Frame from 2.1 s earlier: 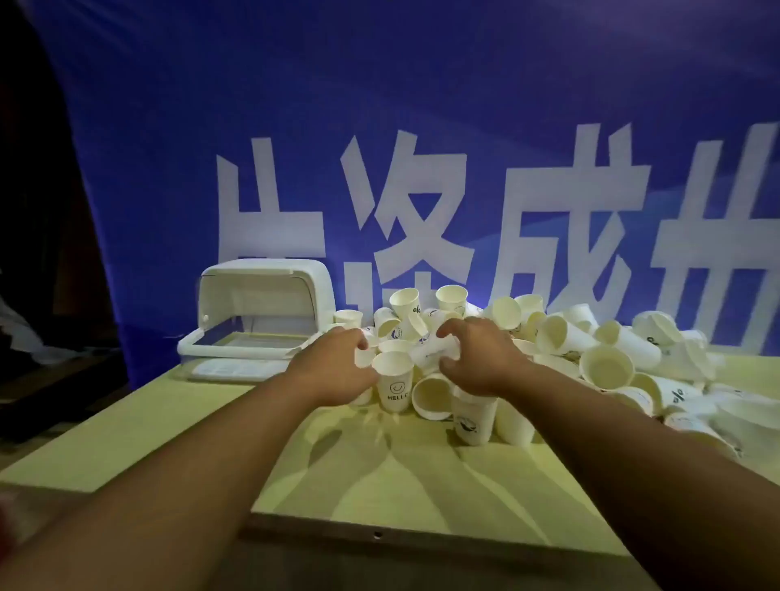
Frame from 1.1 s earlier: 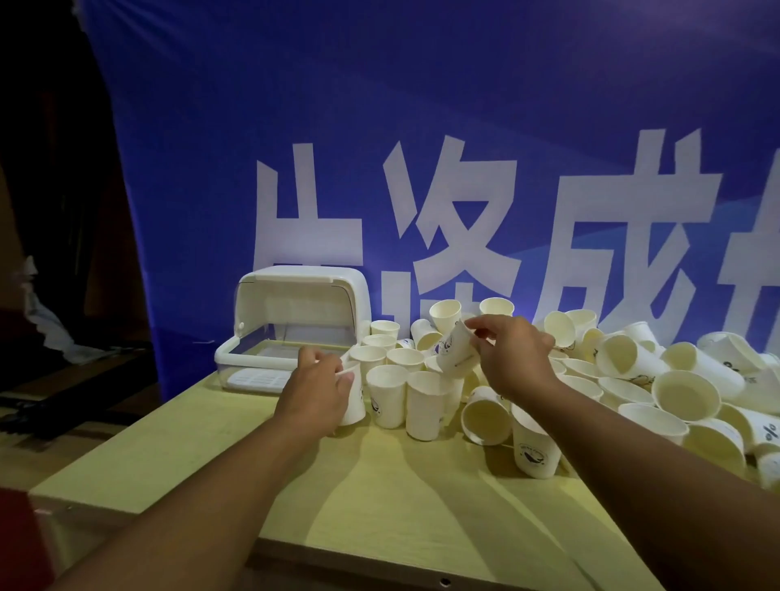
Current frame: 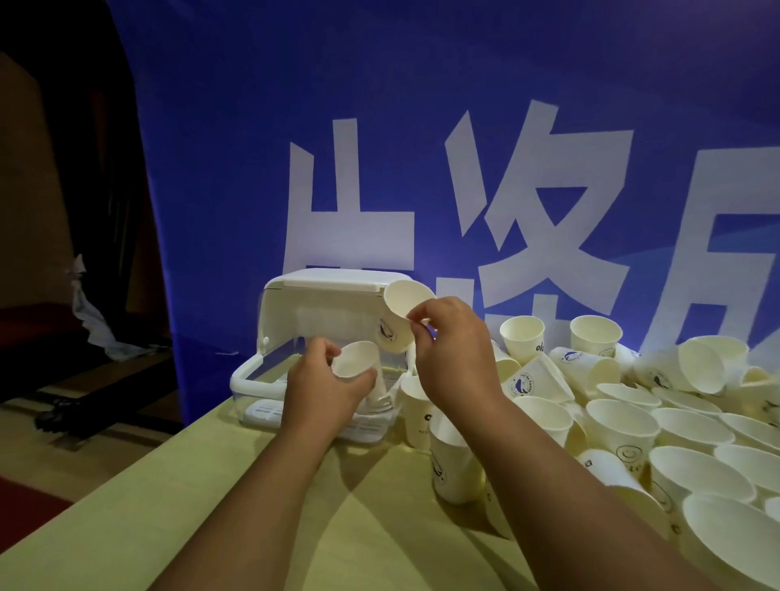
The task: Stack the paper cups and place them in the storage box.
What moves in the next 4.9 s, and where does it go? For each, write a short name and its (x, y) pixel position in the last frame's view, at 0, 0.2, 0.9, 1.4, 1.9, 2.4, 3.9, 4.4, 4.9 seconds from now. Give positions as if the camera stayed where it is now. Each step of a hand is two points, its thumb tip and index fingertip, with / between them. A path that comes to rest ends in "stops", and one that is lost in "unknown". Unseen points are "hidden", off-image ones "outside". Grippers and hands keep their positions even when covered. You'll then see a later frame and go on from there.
white paper cup: (362, 373) (368, 389) (372, 408) hidden hidden hidden hidden hidden hidden
paper cup with whale logo: (402, 316) (389, 327) (369, 377) hidden hidden hidden hidden hidden hidden
paper cup with percent sign: (418, 411) (418, 411) (418, 411) (426, 404) (406, 372) (356, 337) hidden hidden hidden
paper cup with whale logo: (456, 461) (456, 461) (456, 461) (454, 458) (458, 441) (437, 337) (372, 366) stops
paper cup with percent sign and NICE DAY text: hidden hidden (476, 414) (476, 414) (476, 414) (476, 414) (460, 416) (475, 414) (494, 388)
left hand: (376, 369)/(343, 354) (387, 378)/(348, 346) (378, 375)/(358, 353) (421, 400)/(422, 381) (386, 359)/(388, 366) (341, 341)/(346, 348) (374, 396)/(373, 402) (422, 389)/(439, 368) (433, 401)/(437, 386)
right hand: (416, 318)/(412, 309) (405, 329)/(399, 323) (422, 372)/(423, 365) (432, 452)/(452, 418) (455, 421)/(456, 410) (449, 326)/(450, 320) (442, 378)/(438, 364) (472, 395)/(472, 373) (495, 367)/(496, 351)

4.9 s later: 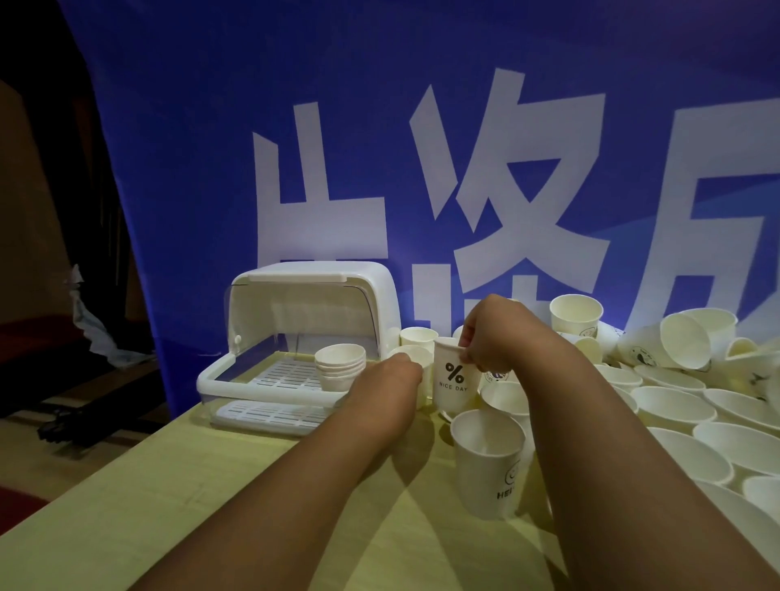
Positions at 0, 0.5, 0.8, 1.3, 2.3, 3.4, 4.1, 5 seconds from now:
paper cup with round logo: (413, 374) (385, 337) (333, 312) (337, 342) hidden hidden hidden hidden
paper cup with percent sign and NICE DAY text: (456, 375) (440, 351) (394, 323) (376, 299) (333, 344) (334, 352) hidden hidden
paper cup with HELLO smiley: (489, 463) (489, 463) (489, 463) (489, 463) hidden (464, 460) (319, 307) (336, 355)
paper cup with bunny drawing: (509, 408) (509, 408) hidden hidden hidden (503, 422) (388, 305) (349, 314)
left hand: (406, 392)/(411, 376) (358, 322)/(365, 320) (305, 309)/(312, 310) (324, 337)/(329, 342) (353, 375)/(328, 304) (455, 459)/(441, 444) (316, 308)/(301, 329) (351, 367)/(308, 306)
right hand: (464, 353)/(466, 337) (451, 330)/(456, 318) (415, 308)/(415, 302) (403, 298)/(401, 283) (372, 347)/(354, 307) (475, 393)/(482, 368) (405, 297)/(406, 298) (377, 315)/(369, 306)

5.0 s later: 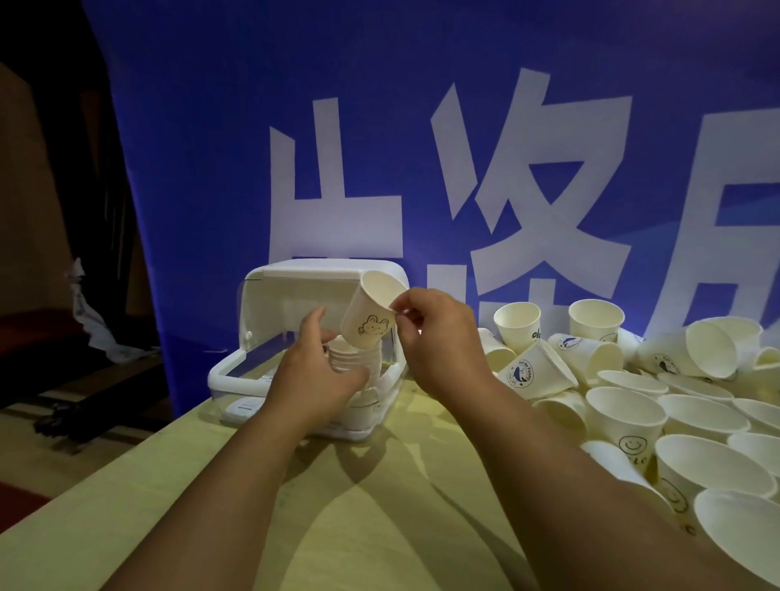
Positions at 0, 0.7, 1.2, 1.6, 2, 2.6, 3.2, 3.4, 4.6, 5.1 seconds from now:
paper cup with bunny drawing: (372, 311) (358, 345) (355, 343) (355, 343) (355, 343) hidden hidden hidden hidden hidden
white paper cup: (481, 402) (481, 402) (481, 402) (483, 402) (452, 363) (339, 307) (358, 341) (355, 341) hidden hidden
white printed paper cup: hidden hidden hidden hidden (513, 372) (416, 297) (401, 283) (383, 286) (355, 338) (356, 342)
paper cup with HELLO smiley: (625, 426) (625, 426) (625, 426) (625, 426) (625, 426) (625, 426) (625, 426) (625, 426) hidden (647, 439)
left hand: (370, 366)/(326, 302) (370, 371)/(342, 323) (470, 401)/(469, 380) (459, 433)/(466, 390) (464, 386)/(437, 346) (341, 310)/(330, 317) (358, 334)/(342, 329) (364, 339)/(334, 317) (376, 331)/(359, 324) (607, 518)/(605, 500)
right hand: (399, 313)/(391, 304) (464, 358)/(469, 339) (501, 358)/(518, 335) (501, 362)/(516, 344) (498, 333)/(515, 316) (431, 297)/(426, 292) (429, 289)/(425, 277) (412, 300)/(407, 289) (497, 366)/(510, 344) (634, 438)/(652, 426)

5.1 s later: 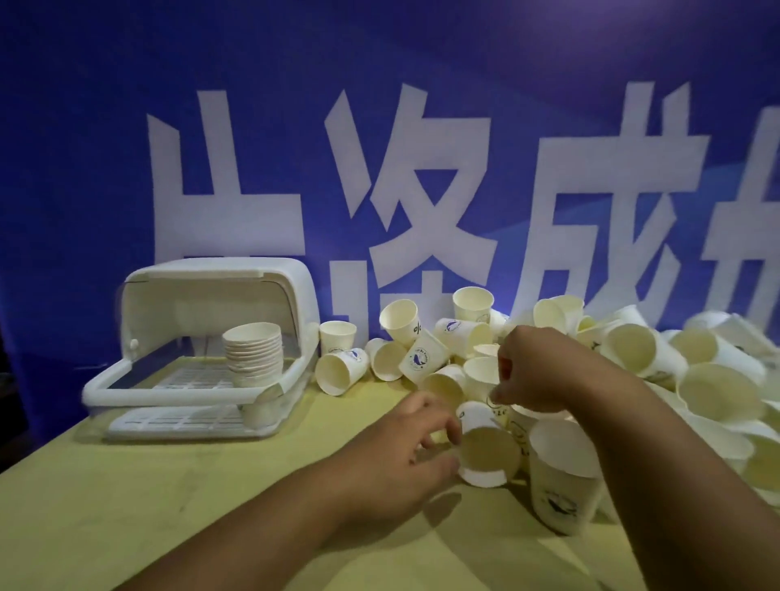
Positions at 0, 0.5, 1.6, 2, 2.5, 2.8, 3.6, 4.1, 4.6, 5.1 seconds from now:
white paper cup: (485, 448) (427, 404) (234, 310) (252, 326) hidden hidden hidden hidden hidden hidden
paper cup with HELLO smiley: (487, 388) (500, 418) (295, 264) (280, 260) (250, 311) (254, 324) (249, 329) stops
paper cup with HELLO smiley: (536, 424) (536, 424) (536, 424) (536, 424) (536, 424) (536, 424) (536, 424) (536, 424) (485, 424) (362, 398)
paper cup with whale logo: (564, 478) (564, 478) (564, 478) (564, 478) (564, 478) (564, 478) (564, 478) (564, 478) (554, 438) (492, 375)
left hand: (469, 456)/(468, 443) (442, 439)/(426, 378) (257, 312)/(207, 277) (273, 334)/(231, 302) (274, 348)/(199, 285) (234, 315)/(241, 315) (320, 354)/(314, 375) (481, 447)/(494, 367) (482, 420)/(462, 420) (377, 390)/(345, 398)
right hand: (491, 393)/(503, 381) (490, 384)/(494, 380) (314, 260)/(311, 252) (303, 256)/(298, 251) (282, 283)/(273, 273) (279, 336)/(264, 313) (367, 347)/(371, 346) (526, 439)/(540, 427) (582, 455)/(569, 451) (497, 381)/(495, 376)

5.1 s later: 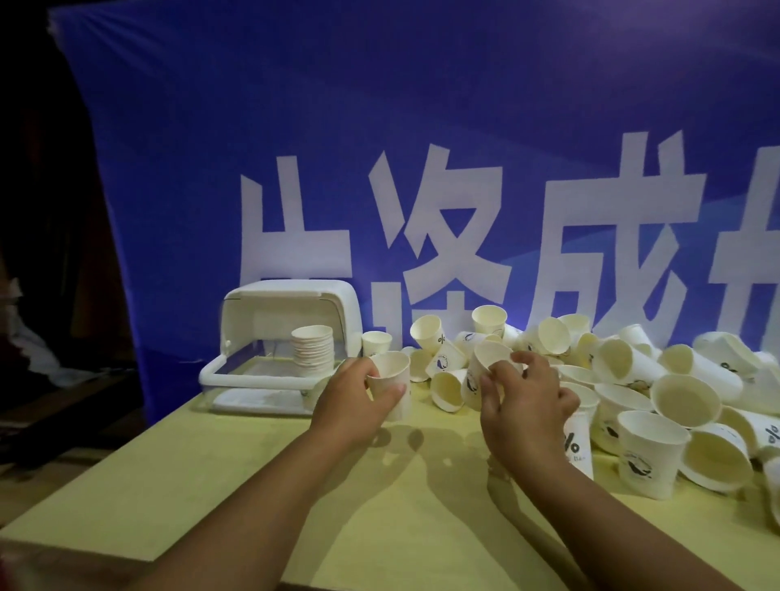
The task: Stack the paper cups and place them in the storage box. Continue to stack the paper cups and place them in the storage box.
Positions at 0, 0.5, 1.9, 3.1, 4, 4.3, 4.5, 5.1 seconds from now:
paper cup with HELLO smiley: (389, 384) (320, 320) (314, 332) hidden hidden hidden hidden hidden
paper cup with whale logo: (487, 374) (390, 324) (332, 294) (300, 329) hidden hidden hidden hidden
stack of nested paper cups: (314, 364) (314, 364) (317, 361) (302, 358) (279, 345) (281, 345) (268, 342) (263, 342)
left hand: (401, 381)/(377, 385) (330, 313)/(298, 294) (317, 334)/(303, 314) (315, 360)/(280, 318) (297, 345)/(268, 315) (295, 346)/(269, 301) (283, 345)/(253, 304) (277, 342)/(241, 309)
right hand: (487, 377)/(488, 374) (401, 323)/(399, 323) (341, 295)/(341, 294) (325, 360)/(318, 339) (320, 365)/(317, 377) (320, 367)/(318, 378) (320, 366)/(317, 375) (329, 361)/(326, 365)

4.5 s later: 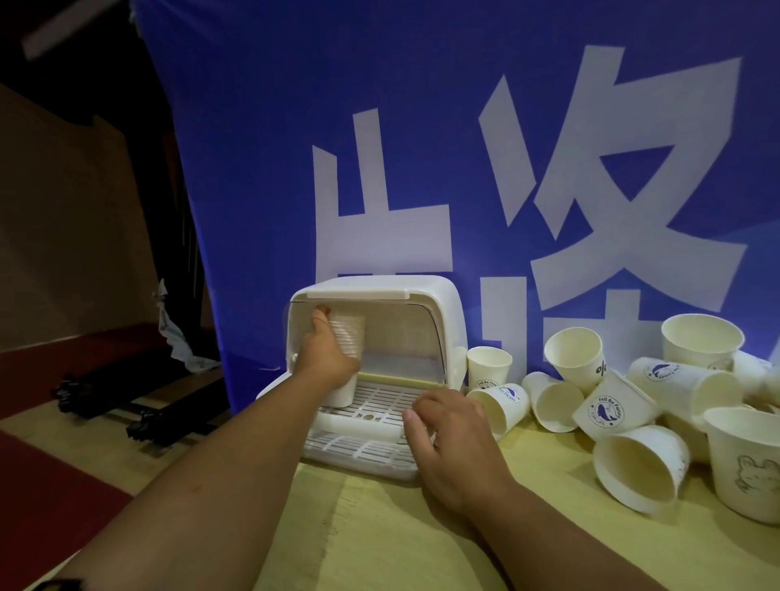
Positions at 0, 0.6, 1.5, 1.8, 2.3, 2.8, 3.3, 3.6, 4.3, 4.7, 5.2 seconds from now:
paper cup with blue logo: (498, 408) (498, 408) (508, 411) (515, 421) (528, 472) (505, 434) (378, 393) (393, 417) (399, 437) stops
white printed paper cup: (641, 467) (641, 467) (636, 463) (635, 442) (624, 453) (607, 451) (491, 365) (427, 352) (397, 400) (400, 406) (400, 406)
left hand: (360, 363)/(324, 308) (349, 362)/(305, 316) (515, 439)/(526, 407) (507, 432)/(514, 411) (545, 438)/(503, 437) (530, 437)/(478, 368) (403, 391)/(370, 347) (409, 398)/(380, 362) (406, 398)/(386, 360) (398, 378)/(393, 370) (536, 454)/(546, 475)
right hand: (407, 409)/(403, 419) (421, 404)/(416, 407) (591, 475)/(604, 445) (618, 475)/(635, 431) (589, 440)/(632, 420) (572, 440)/(630, 390) (481, 347)/(522, 316) (419, 337)/(461, 307) (419, 373)/(420, 364) (447, 388)/(441, 384) (692, 461)/(671, 458)

